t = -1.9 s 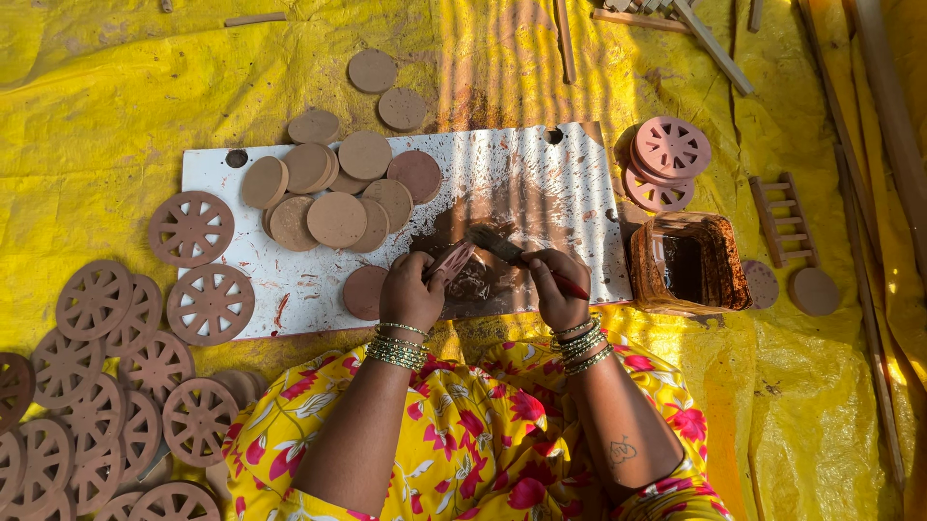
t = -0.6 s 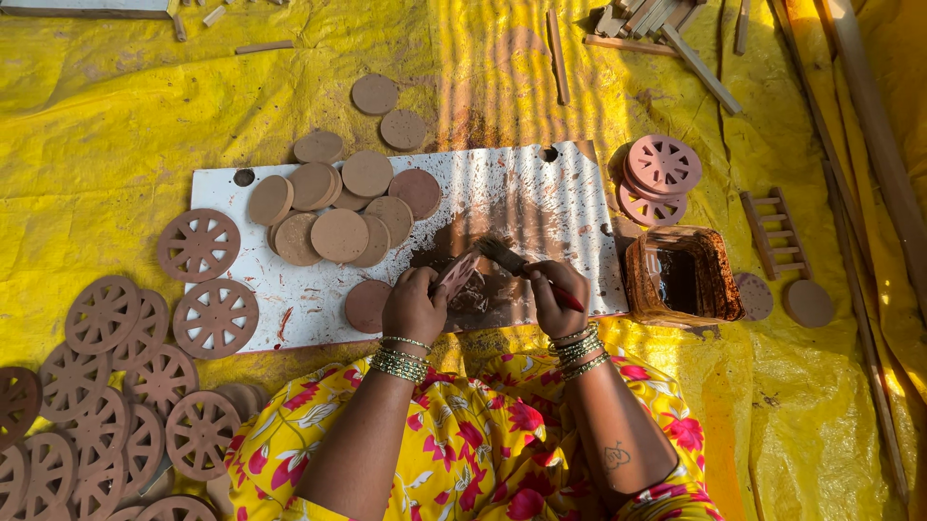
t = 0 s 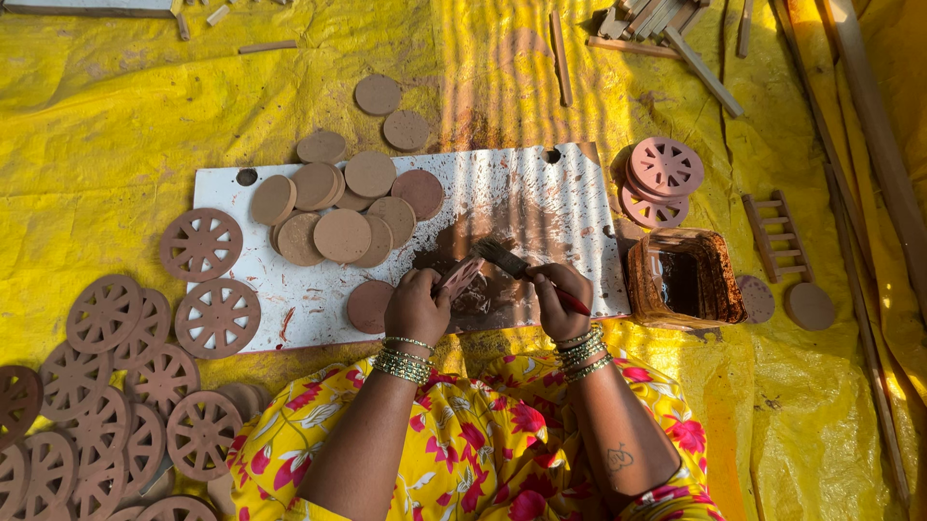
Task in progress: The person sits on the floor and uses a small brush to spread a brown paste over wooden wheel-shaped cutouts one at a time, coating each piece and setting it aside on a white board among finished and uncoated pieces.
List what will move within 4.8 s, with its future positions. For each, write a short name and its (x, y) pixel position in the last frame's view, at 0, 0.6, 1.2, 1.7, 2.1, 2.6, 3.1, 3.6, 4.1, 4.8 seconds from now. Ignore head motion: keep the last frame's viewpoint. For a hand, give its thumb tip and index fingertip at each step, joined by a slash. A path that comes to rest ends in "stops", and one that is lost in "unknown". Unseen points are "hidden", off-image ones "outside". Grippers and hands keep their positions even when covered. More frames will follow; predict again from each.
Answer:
pink spoked wooden wheel: (459, 279) (450, 285) (449, 283) (444, 284) (448, 282) (454, 277) (441, 286) (440, 287) (453, 284) (453, 276)
red-handled paintbrush: (530, 275) (527, 278) (521, 280) (519, 293) (516, 294) (533, 276) (516, 296) (503, 301) (527, 276) (515, 274)
right hand: (538, 280)/(529, 275) (532, 278)/(525, 275) (531, 284)/(525, 283) (534, 287)/(527, 286) (525, 289)/(518, 288) (540, 277)/(532, 275) (534, 293)/(525, 289) (511, 303)/(503, 301) (534, 274)/(529, 274) (521, 277)/(514, 272)

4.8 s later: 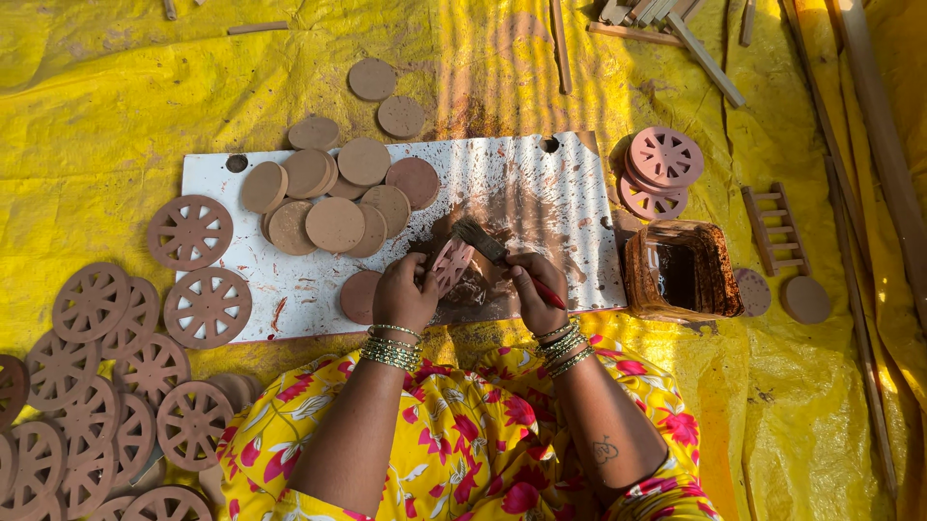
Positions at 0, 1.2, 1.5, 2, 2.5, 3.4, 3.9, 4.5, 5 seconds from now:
red-handled paintbrush: (511, 265) (486, 268) (496, 259) (486, 263) (497, 257) (507, 258) (492, 272) (506, 256) (504, 258)
right hand: (517, 268)/(510, 263) (501, 262)/(487, 260) (506, 253)/(492, 252) (503, 254)/(490, 254) (503, 247)/(491, 248) (508, 239)/(499, 251) (504, 259)/(491, 262) (516, 246)/(500, 249) (511, 246)/(498, 250)

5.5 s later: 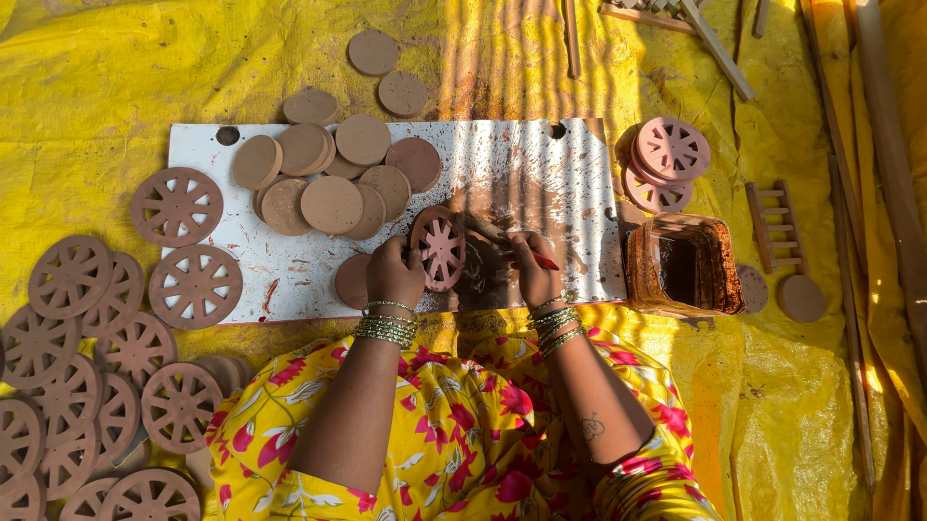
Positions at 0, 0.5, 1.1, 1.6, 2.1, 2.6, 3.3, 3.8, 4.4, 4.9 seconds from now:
red-handled paintbrush: (507, 242) (488, 283) (503, 266) (483, 286) (485, 283) (497, 281) (505, 267) (521, 248) (520, 262) (493, 275)
left hand: (418, 246)/(410, 241) (417, 248)/(408, 243) (418, 249)/(409, 245) (419, 249)/(405, 246) (417, 252)/(401, 243) (413, 244)/(402, 253) (416, 242)/(405, 248) (408, 246)/(397, 217) (412, 249)/(407, 220) (412, 252)/(407, 227)
right hand: (513, 231)/(501, 233) (491, 278)/(487, 283) (508, 253)/(499, 257) (487, 283)/(482, 286) (485, 276)/(484, 284) (515, 267)/(498, 274) (519, 240)/(504, 248) (528, 228)/(519, 239) (522, 260)/(521, 261) (494, 263)/(487, 266)

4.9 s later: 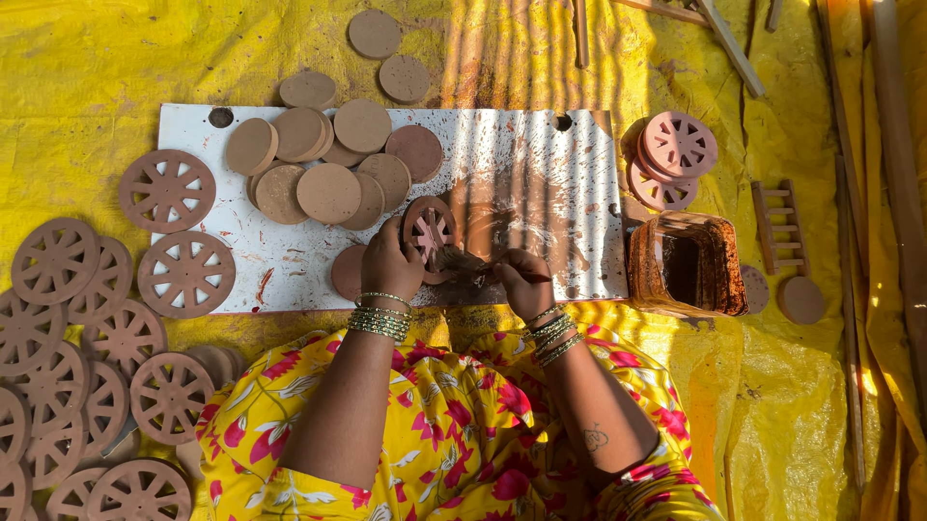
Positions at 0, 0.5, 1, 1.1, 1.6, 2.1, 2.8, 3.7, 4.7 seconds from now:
red-handled paintbrush: (492, 268) (488, 269) (485, 260) (484, 256) (478, 257) (473, 269) (481, 265) (500, 248) (509, 241)
right hand: (494, 256)/(486, 258) (487, 260)/(479, 262) (483, 255)/(479, 255) (481, 257)/(476, 252) (479, 254)/(474, 251) (476, 265)/(471, 267) (479, 253)/(473, 259) (499, 229)/(495, 240) (504, 224)/(502, 237)

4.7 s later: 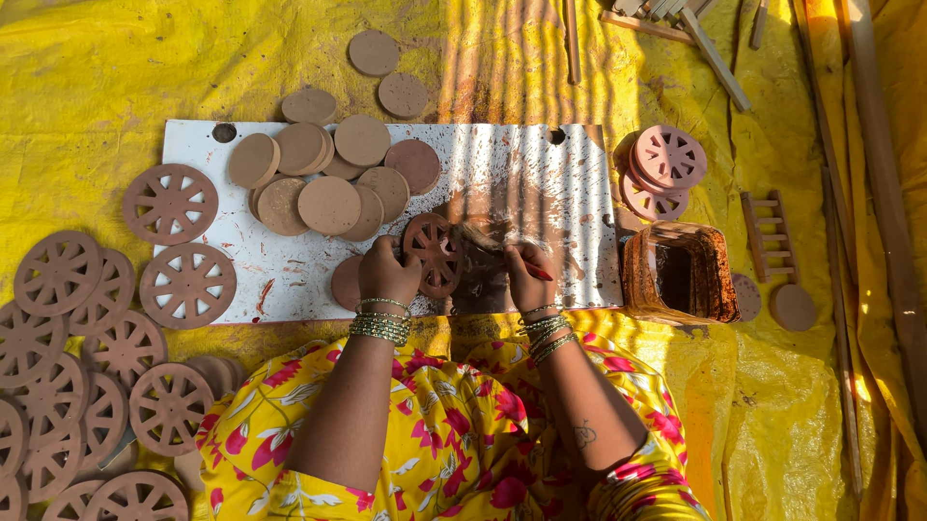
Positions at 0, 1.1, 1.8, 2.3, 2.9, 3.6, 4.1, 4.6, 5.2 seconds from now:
pink spoked wooden wheel: (432, 255) (428, 246) (420, 237) (422, 235) (426, 233) (429, 246) (426, 257) (421, 223) (412, 244)
red-handled paintbrush: (505, 252) (482, 272) (479, 282) (504, 249) (486, 286) (518, 248) (504, 268) (701, 278) (671, 258)
left hand: (414, 247)/(401, 239) (410, 244)/(394, 234) (400, 240)/(387, 229) (406, 246)/(387, 235) (409, 249)/(395, 238) (404, 240)/(396, 212) (404, 240)/(400, 225) (402, 217)/(394, 199) (392, 250)/(380, 228)
right hand: (500, 235)/(499, 248) (484, 254)/(478, 268) (476, 265)/(471, 273) (504, 235)/(497, 242) (488, 268)/(479, 274) (516, 254)/(514, 241) (502, 269)/(501, 264) (717, 278)/(712, 270) (658, 253)/(663, 243)

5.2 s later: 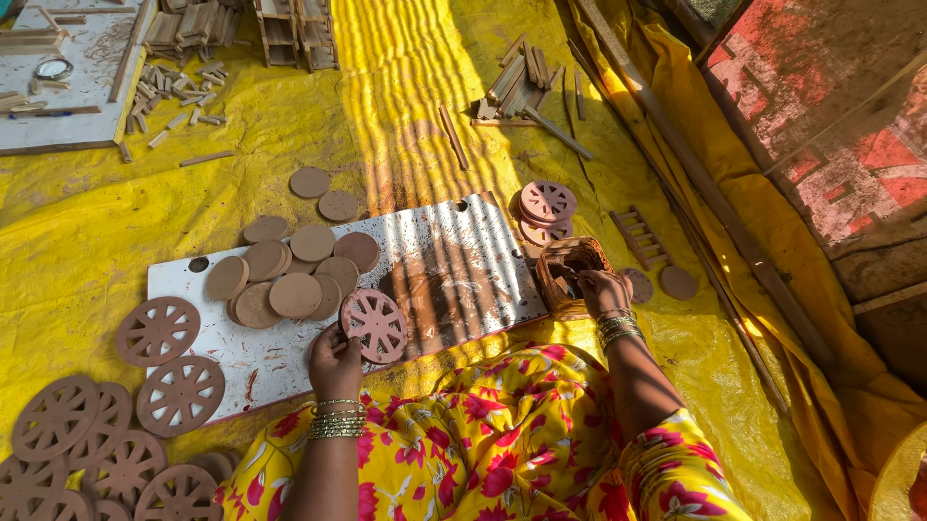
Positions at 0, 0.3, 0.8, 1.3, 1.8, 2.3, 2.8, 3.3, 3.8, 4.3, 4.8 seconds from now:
pink spoked wooden wheel: (374, 326) (382, 320) (391, 318) (406, 314) (412, 313) (402, 322) (406, 323) (411, 326) (396, 332) stops
red-handled paintbrush: (584, 275) (619, 284) (609, 281) (610, 269) (607, 263) (618, 278) (613, 272) (557, 229) (427, 313) (411, 345) (425, 328)
left hand: (357, 335)/(342, 319) (368, 324)/(356, 306) (377, 320)/(366, 303) (392, 312)/(381, 294) (397, 312)/(387, 296) (391, 322)/(384, 306) (397, 325)/(389, 308) (401, 331)/(396, 320) (382, 338)/(378, 340) (383, 346)/(366, 343) (383, 349)/(367, 342)
right hand: (573, 274)/(574, 266) (626, 270)/(630, 269) (612, 269)/(616, 266) (602, 262)/(607, 258) (611, 257)/(620, 261) (626, 279)/(625, 279) (651, 290)/(636, 286) (545, 263)/(535, 248) (447, 333)/(434, 309) (433, 358)/(414, 342) (434, 347)/(420, 330)

